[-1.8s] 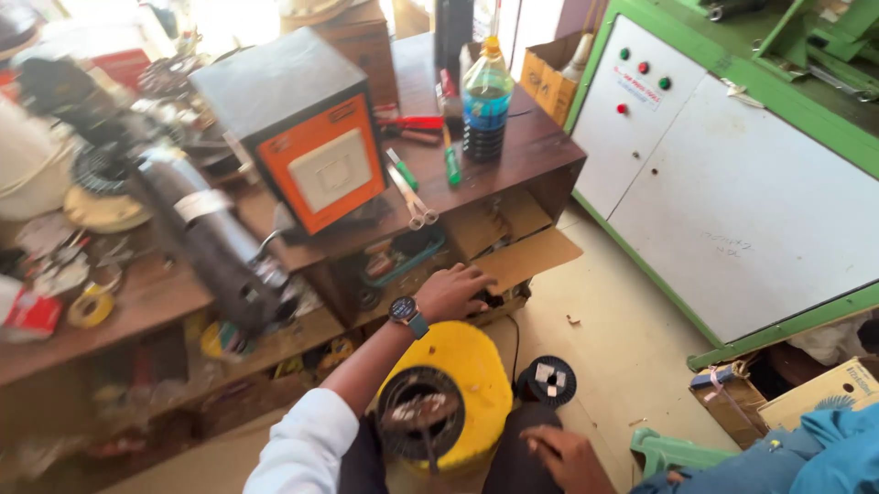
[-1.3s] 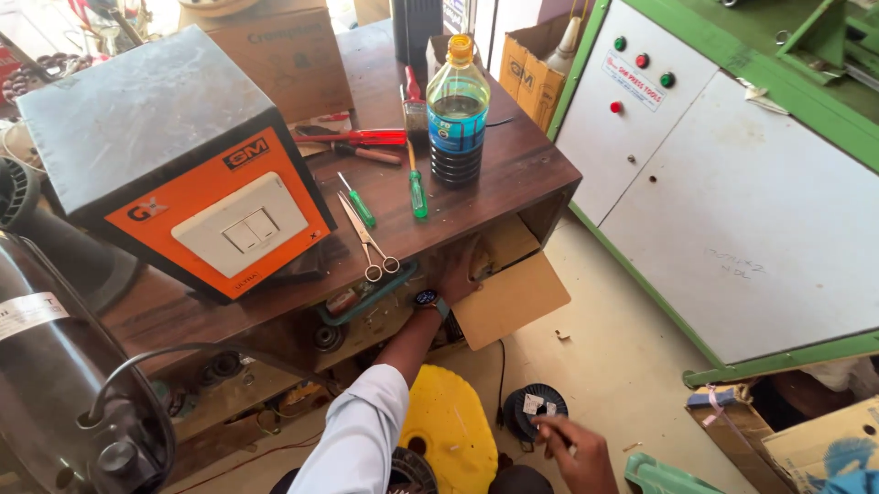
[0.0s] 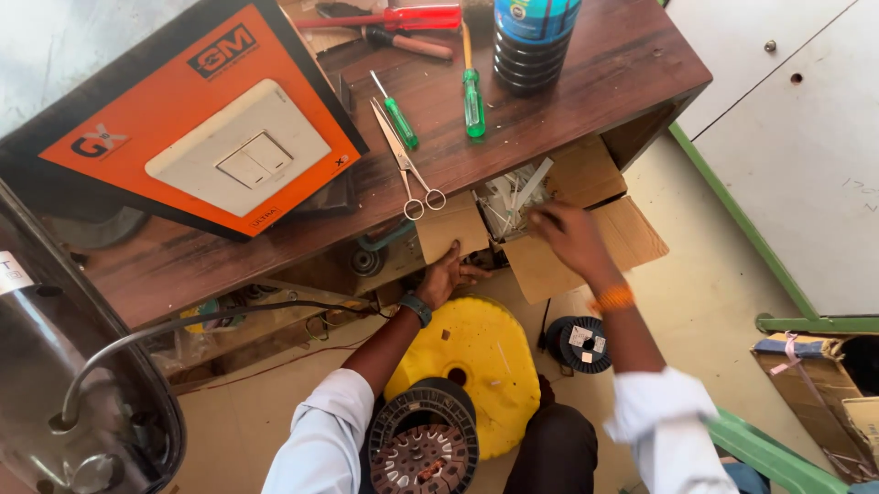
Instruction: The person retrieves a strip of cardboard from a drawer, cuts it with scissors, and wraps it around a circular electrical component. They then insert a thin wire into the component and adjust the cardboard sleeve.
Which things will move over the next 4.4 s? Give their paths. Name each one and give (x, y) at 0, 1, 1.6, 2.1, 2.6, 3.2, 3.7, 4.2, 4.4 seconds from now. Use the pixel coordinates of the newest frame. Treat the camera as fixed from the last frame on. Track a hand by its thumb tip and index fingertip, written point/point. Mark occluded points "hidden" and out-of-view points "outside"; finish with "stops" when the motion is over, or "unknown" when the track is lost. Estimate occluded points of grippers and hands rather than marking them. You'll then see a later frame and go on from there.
left hand: (458, 231)/(473, 225) (464, 242)/(483, 245) (464, 246)/(483, 248) (466, 245)/(485, 256) stops
right hand: (533, 221)/(528, 215) (542, 186)/(540, 188) (554, 218)/(561, 182) (640, 134)/(640, 118) (615, 161)/(609, 153) (589, 171)/(598, 164) (565, 187)/(573, 170) (537, 162)/(553, 145) (535, 157)/(548, 136)

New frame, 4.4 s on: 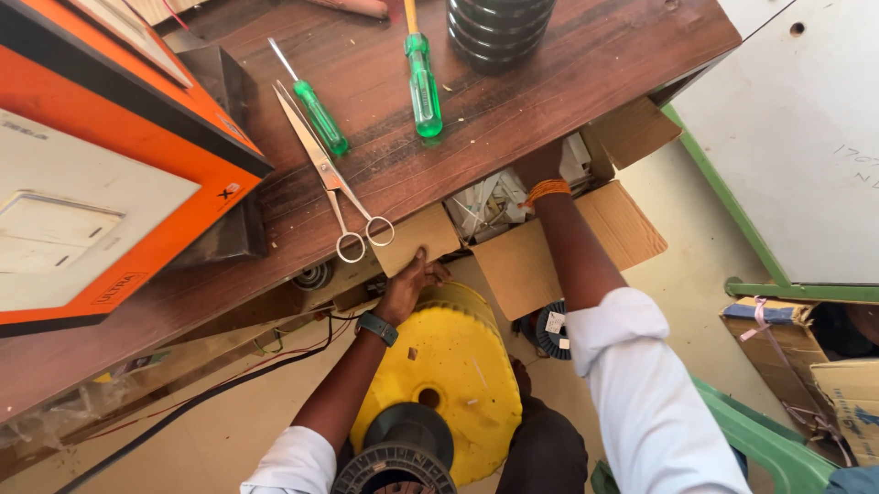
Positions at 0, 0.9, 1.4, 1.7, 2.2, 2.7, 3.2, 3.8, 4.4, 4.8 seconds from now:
open cardboard box of white strips: (519, 209) (543, 248) stops
tan cardboard strip: hidden (534, 307) outside outside outside outside outside outside outside outside
steel scissors: (331, 178) (331, 178) (331, 178) (331, 178) (331, 178) (331, 178) (331, 178) (331, 178) (376, 202) (400, 216)
left hand: (423, 245)/(445, 258) (430, 345)/(444, 319) outside outside outside outside outside outside outside outside
right hand: (498, 128)/(512, 102) (592, 328)/(577, 317) outside outside outside outside outside outside unknown

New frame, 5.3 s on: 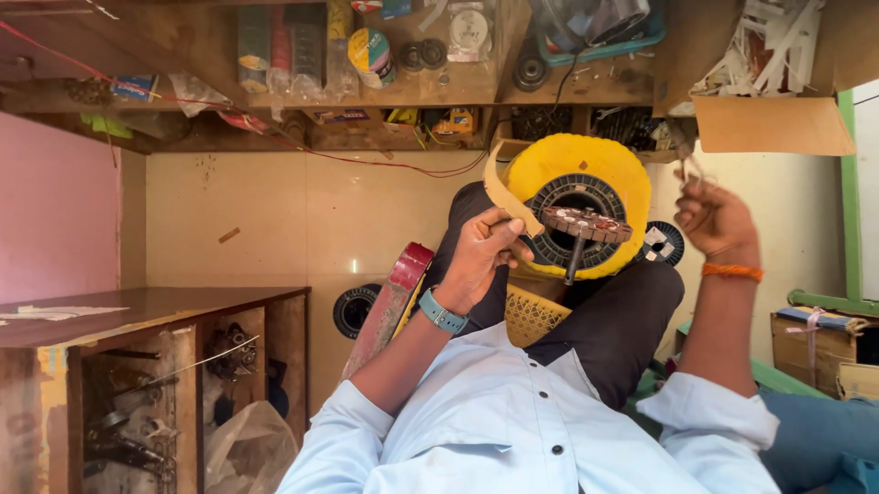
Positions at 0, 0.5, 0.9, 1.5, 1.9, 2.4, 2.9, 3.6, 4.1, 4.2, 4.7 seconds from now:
tan cardboard strip: (500, 193) (518, 202) (633, 172) (591, 271) (572, 257) (643, 235) (532, 145) (550, 155) (554, 162) (556, 161) (564, 174)
steel scissors: (685, 154) (559, 312) (550, 334) (737, 350) (651, 293) (698, 262) (599, 284) (561, 292) (567, 288) (568, 289) (573, 296)
left hand: (516, 220)/(524, 216) (532, 223)/(544, 231) (593, 252)/(600, 235) (544, 239)/(550, 223) (584, 240)/(590, 218) (579, 300)/(583, 281) (537, 234)/(541, 230) (547, 236)/(550, 235) (551, 235)/(553, 234) (552, 236)/(554, 236) (558, 255)/(559, 259)
right hand: (697, 184)/(679, 161) (575, 327)/(565, 297) (577, 345)/(569, 330) (665, 375)/(662, 354) (566, 296)/(574, 279) (621, 260)/(622, 248) (558, 328)/(553, 291) (540, 354)/(530, 319) (545, 346)/(541, 326) (547, 344)/(543, 327) (549, 356)/(544, 326)

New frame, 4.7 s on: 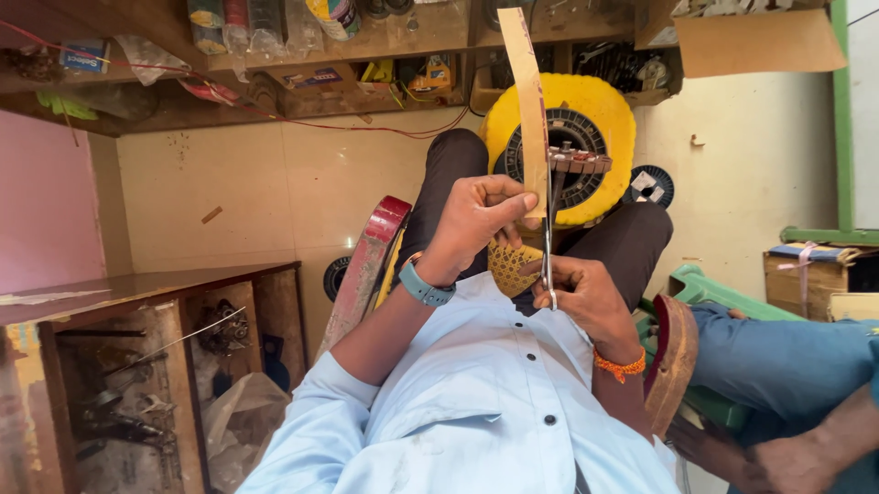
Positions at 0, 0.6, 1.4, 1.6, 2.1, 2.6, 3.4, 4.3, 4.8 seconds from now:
tan cardboard strip: (532, 113) (549, 148) (561, 154) (565, 155) (577, 187) (591, 213) (596, 244) (601, 274) (591, 299)
steel scissors: (548, 240) (558, 259) (559, 259) (559, 258) (582, 239) (593, 251) (614, 231) (627, 235) (609, 264)
left hand: (530, 199)/(533, 204) (545, 236)/(544, 244) (551, 197)/(552, 200) (555, 196)/(555, 199) (565, 226)/(567, 230) (572, 249)/(573, 251) (577, 276)/(576, 278) (584, 299)/(577, 305) (577, 306)/(571, 312)
right hand: (530, 304)/(525, 275) (537, 310)/(532, 283) (531, 317)/(529, 285) (528, 316)/(529, 293) (539, 315)/(538, 292) (550, 316)/(547, 290) (558, 305)/(562, 298) (583, 319)/(567, 287) (580, 323)/(574, 303)

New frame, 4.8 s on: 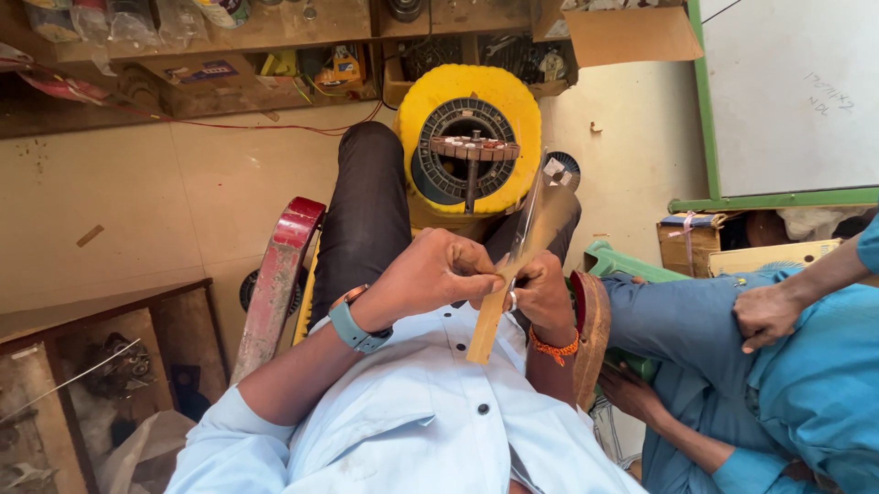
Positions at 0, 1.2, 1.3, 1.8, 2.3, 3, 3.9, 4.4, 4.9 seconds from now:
tan cardboard strip: (508, 274) (410, 183) (436, 195) (492, 290) (504, 228) (477, 254) (473, 235) (471, 207) (477, 205)
left hand: (495, 284)/(491, 291) (373, 226)/(375, 221) (390, 230)/(392, 218) (446, 310)/(456, 299) (437, 222)/(437, 210) (406, 264)/(405, 231) (436, 269)/(438, 225) (450, 225)/(445, 191) (454, 199)/(460, 174)

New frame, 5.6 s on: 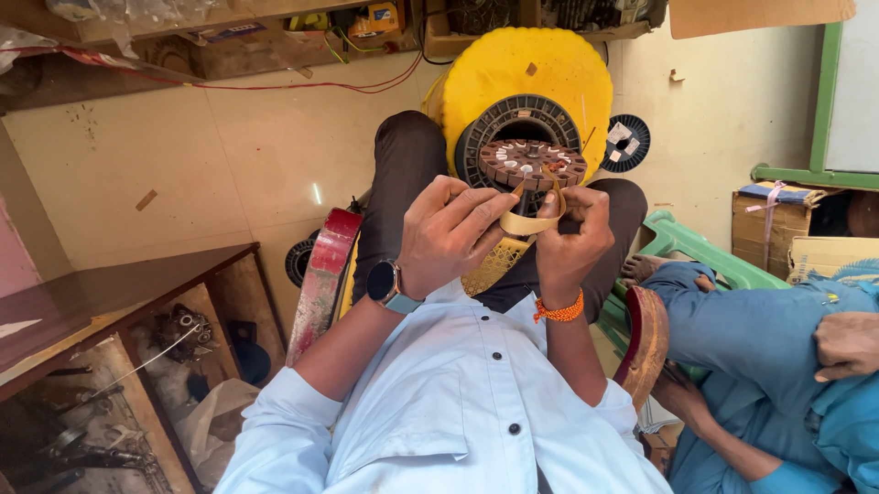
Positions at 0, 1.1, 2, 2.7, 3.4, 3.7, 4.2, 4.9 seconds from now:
tan cardboard strip: (529, 225) (532, 213) (535, 222) (537, 209) (520, 195) (507, 172) (515, 176) (547, 168)
left hand: (501, 220)/(511, 195) (502, 208)/(516, 174) (510, 200)/(528, 170) (509, 191)/(548, 153) (497, 178)/(536, 160) (496, 170)/(529, 149) (501, 173)/(530, 153) (521, 169)/(548, 147)
right hand: (551, 192)/(565, 195) (546, 190)/(561, 190) (541, 196)/(555, 197) (544, 193)/(551, 193) (555, 208)/(558, 202) (509, 203)/(522, 189) (540, 220)/(531, 221) (508, 259)/(510, 249)

